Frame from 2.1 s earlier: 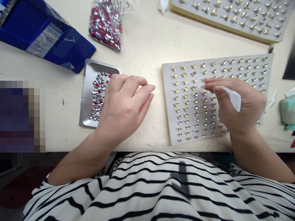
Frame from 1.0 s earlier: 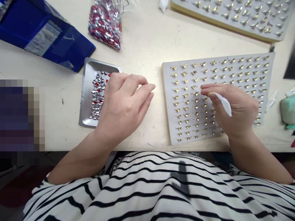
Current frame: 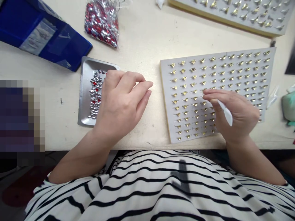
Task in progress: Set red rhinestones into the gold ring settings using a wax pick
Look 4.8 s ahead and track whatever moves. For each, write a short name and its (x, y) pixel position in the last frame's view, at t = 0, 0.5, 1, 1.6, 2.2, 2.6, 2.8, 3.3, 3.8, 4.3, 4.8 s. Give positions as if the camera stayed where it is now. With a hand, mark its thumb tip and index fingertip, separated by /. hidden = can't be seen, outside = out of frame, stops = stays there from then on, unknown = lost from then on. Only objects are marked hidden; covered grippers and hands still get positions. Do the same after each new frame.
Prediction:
white plastic glue cone: (224, 110) (220, 111) (237, 120) (220, 117) (247, 132) (224, 127) (221, 126) (223, 129) (226, 134) (219, 132) (238, 143)
right hand: (212, 105)/(205, 97) (209, 106)/(203, 99) (218, 108)/(212, 104) (209, 111)/(203, 105) (223, 115)/(219, 112) (211, 118)/(206, 113) (210, 117)/(205, 112) (209, 119)/(205, 114) (211, 123)/(209, 119) (206, 123)/(205, 118) (215, 127)/(212, 123)

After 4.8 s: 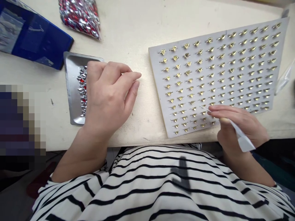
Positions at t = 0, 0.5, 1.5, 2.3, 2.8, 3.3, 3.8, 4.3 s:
white plastic glue cone: (239, 134) (229, 136) (243, 141) (205, 135) (223, 138) (208, 129) (205, 128) (235, 148)
right hand: (214, 118)/(210, 114) (211, 122)/(210, 118) (213, 124)/(211, 121) (195, 126)/(190, 121) (201, 124)/(197, 119) (195, 119)/(190, 114) (194, 120)/(189, 114) (209, 126)/(205, 121)

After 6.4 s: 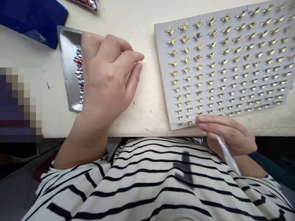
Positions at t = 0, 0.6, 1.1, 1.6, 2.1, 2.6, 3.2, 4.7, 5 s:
white plastic glue cone: hidden (200, 137) (213, 142) (212, 138) (211, 135) (218, 142) (219, 146) (231, 136) (226, 132)

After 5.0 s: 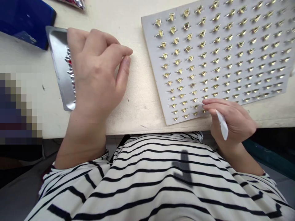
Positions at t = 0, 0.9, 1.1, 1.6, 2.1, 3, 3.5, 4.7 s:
white plastic glue cone: (222, 123) (255, 146) (227, 135) (221, 131) (243, 140) (227, 143) (222, 140) (210, 142)
right hand: (208, 110)/(205, 108) (228, 121)/(221, 119) (211, 119)/(209, 118) (207, 118)/(206, 116) (217, 120)/(212, 121) (210, 125)/(207, 124) (207, 125)/(206, 123) (197, 129)/(195, 127)

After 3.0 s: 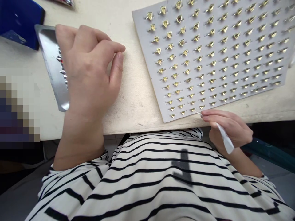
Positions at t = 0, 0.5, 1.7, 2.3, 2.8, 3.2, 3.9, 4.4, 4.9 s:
white plastic glue cone: (225, 138) (220, 135) (207, 137) (219, 146) (195, 140) (193, 139) (282, 141) hidden hidden
left hand: (124, 61)/(125, 51) (123, 60)/(126, 50) (119, 63)/(123, 50) (118, 62)/(124, 50) (121, 63)/(123, 49) (122, 61)/(122, 49) (112, 68)/(114, 52) (112, 94)/(114, 74) (121, 97)/(125, 82)
right hand: (208, 121)/(204, 119) (205, 121)/(203, 119) (195, 125)/(193, 123) (198, 129)/(195, 125) (185, 129)/(182, 126) (184, 129)/(181, 126) (256, 129)/(242, 117) unknown

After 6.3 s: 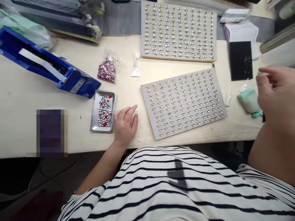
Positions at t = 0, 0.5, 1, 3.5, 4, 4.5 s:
small metal tray of rhinestones: (103, 112) (103, 112) (103, 112) (130, 108) (129, 106) (154, 100)
grey foam board of gold rings: (183, 102) (183, 102) (183, 102) (185, 104) (181, 103) (174, 100)
dark patterned wax pick pencil: hidden hidden hidden (203, 125) (209, 112) (220, 90)
left hand: (137, 117)/(137, 106) (133, 115)/(132, 105) (134, 114)/(134, 104) (133, 127)/(116, 102) (130, 124)/(118, 103) (148, 113)/(146, 93)
right hand: (260, 79)/(259, 70) (231, 83)/(231, 80) (217, 68)/(223, 68) (193, 134)/(204, 119) unknown

